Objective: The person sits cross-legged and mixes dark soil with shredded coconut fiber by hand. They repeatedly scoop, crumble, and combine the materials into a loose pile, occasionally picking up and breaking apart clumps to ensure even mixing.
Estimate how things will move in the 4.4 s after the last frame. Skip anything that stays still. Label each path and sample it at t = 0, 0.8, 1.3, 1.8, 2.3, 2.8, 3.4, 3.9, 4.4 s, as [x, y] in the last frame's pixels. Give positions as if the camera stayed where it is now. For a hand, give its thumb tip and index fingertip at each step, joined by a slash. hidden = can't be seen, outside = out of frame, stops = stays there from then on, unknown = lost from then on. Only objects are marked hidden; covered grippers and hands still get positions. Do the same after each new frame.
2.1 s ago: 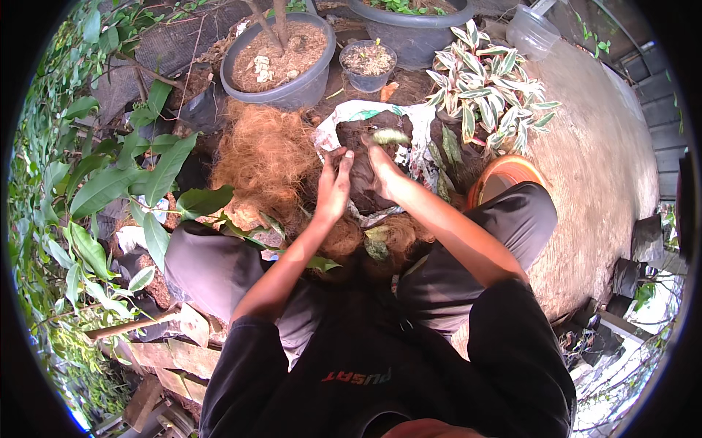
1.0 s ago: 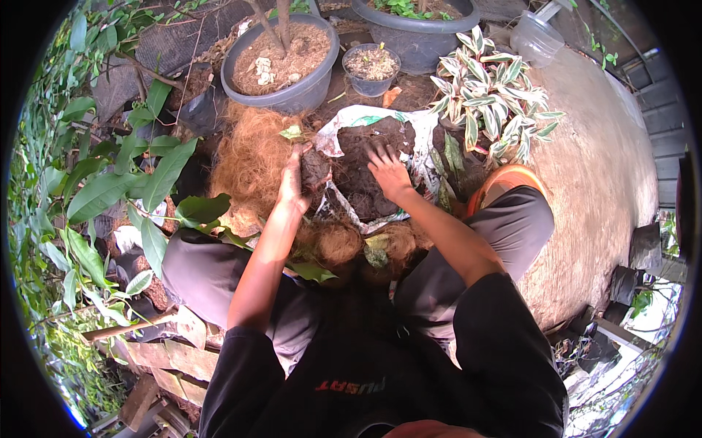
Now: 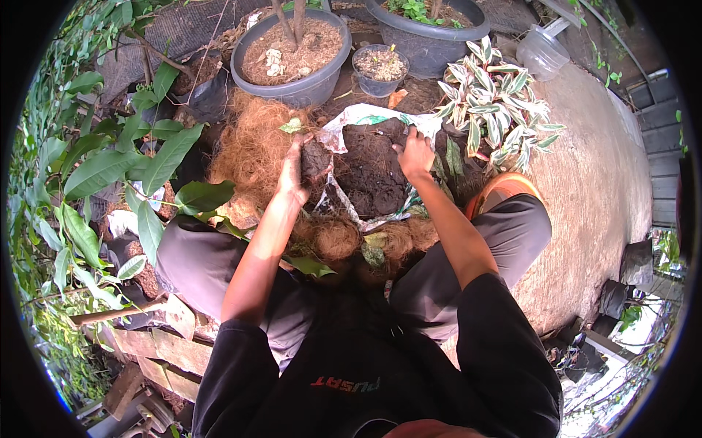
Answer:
soil ball with leafy seedling: [315, 159] [309, 166] [308, 161] [305, 163] [308, 163] [310, 165] [339, 169] [333, 174] [336, 177]
left hand: [299, 131]/[311, 134] [295, 142]/[306, 141] [293, 136]/[305, 135] [288, 139]/[302, 141] [293, 139]/[305, 138] [296, 141]/[308, 142] [329, 146]/[340, 147] [322, 151]/[333, 153] [328, 155]/[345, 155]
right hand: [398, 147]/[411, 135] [373, 175]/[374, 170] [379, 162]/[375, 148] [353, 188]/[355, 172] [355, 197]/[362, 185] [364, 188]/[370, 171] [410, 128]/[391, 139] [382, 152]/[374, 161] [379, 143]/[366, 152]

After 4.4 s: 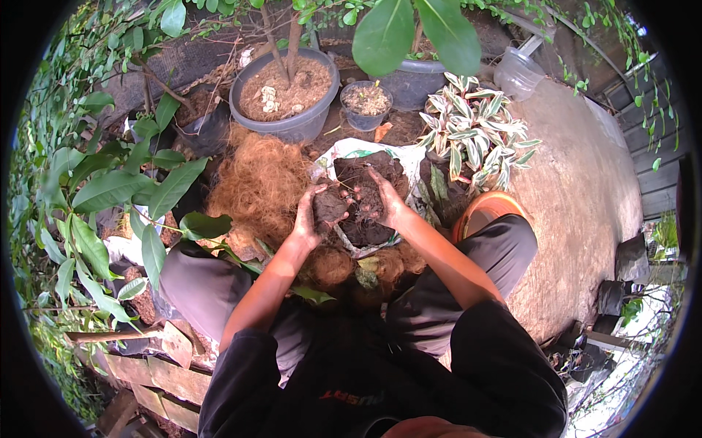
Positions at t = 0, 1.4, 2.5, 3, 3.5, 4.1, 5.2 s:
soil ball with leafy seedling: [329, 206] [329, 205] [343, 237] [357, 225] [344, 234] [343, 245] [346, 238]
left hand: [321, 185]/[337, 185] [315, 186]/[336, 184] [336, 219]/[352, 206] [366, 230]/[352, 203] [331, 218]/[347, 208] [336, 220]/[342, 216] [334, 256]/[323, 209]
right hand: [367, 173]/[356, 183] [380, 174]/[366, 177] [402, 162]/[380, 175] [391, 206]/[375, 198] [388, 201]/[376, 199] [352, 240]/[349, 223] [361, 212]/[339, 220]

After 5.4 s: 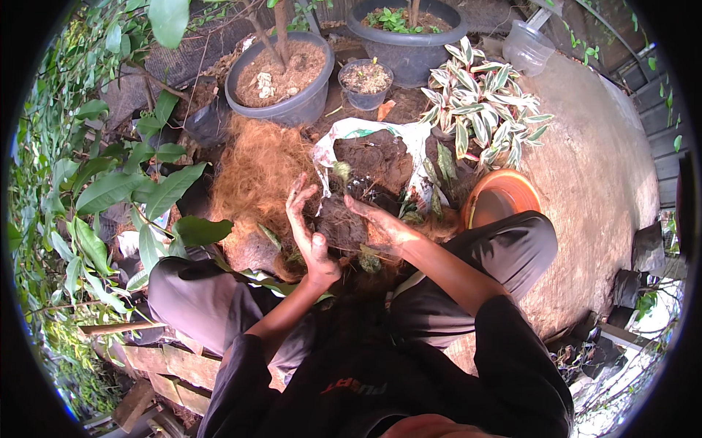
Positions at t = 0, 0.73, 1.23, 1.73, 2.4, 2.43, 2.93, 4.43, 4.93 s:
soil ball with leafy seedling: [340, 223] [352, 220] [362, 222] [374, 219] [381, 201] [381, 201] [384, 206] [309, 196] [320, 216]
left hand: [322, 237]/[313, 188] [345, 205]/[344, 188] [382, 243]/[379, 212] [384, 243]/[388, 219] [361, 218]/[353, 191] [361, 218]/[353, 191] [375, 228]/[375, 200] [291, 170]/[303, 173] [302, 190]/[313, 190]
right hand: [344, 202]/[330, 208] [358, 199]/[344, 200] [361, 181]/[333, 199] [376, 182]/[356, 191] [385, 163]/[362, 171] [386, 162]/[363, 170] [385, 178]/[372, 179] [353, 223]/[348, 201] [353, 225]/[354, 203]

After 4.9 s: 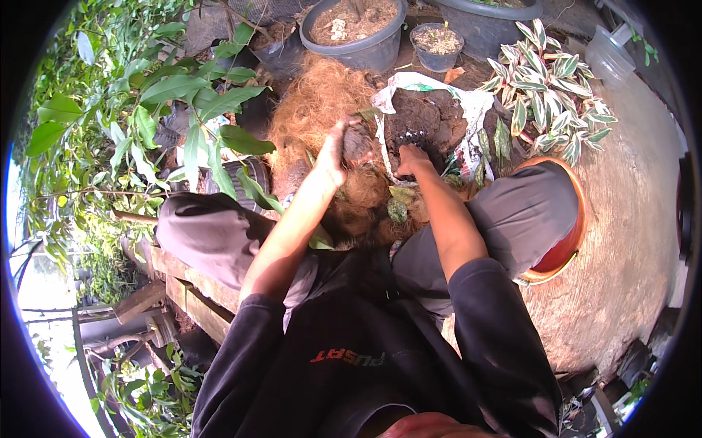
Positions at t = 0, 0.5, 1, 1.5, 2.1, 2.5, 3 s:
soil ball with leafy seedling: [358, 146] [345, 138] [356, 158] [369, 154] [376, 161] [370, 165] [377, 166]
left hand: [345, 117]/[356, 121] [332, 111]/[347, 114] [341, 134]/[352, 135] [366, 138]/[372, 142] [373, 145]/[376, 151] [368, 149]/[374, 153] [374, 149]/[380, 153]
right hand: [397, 176]/[404, 157] [396, 160]/[414, 150] [412, 181]/[416, 152] [421, 171]/[440, 161] [424, 152]/[438, 160] [421, 152]/[439, 159] [417, 151]/[441, 168]

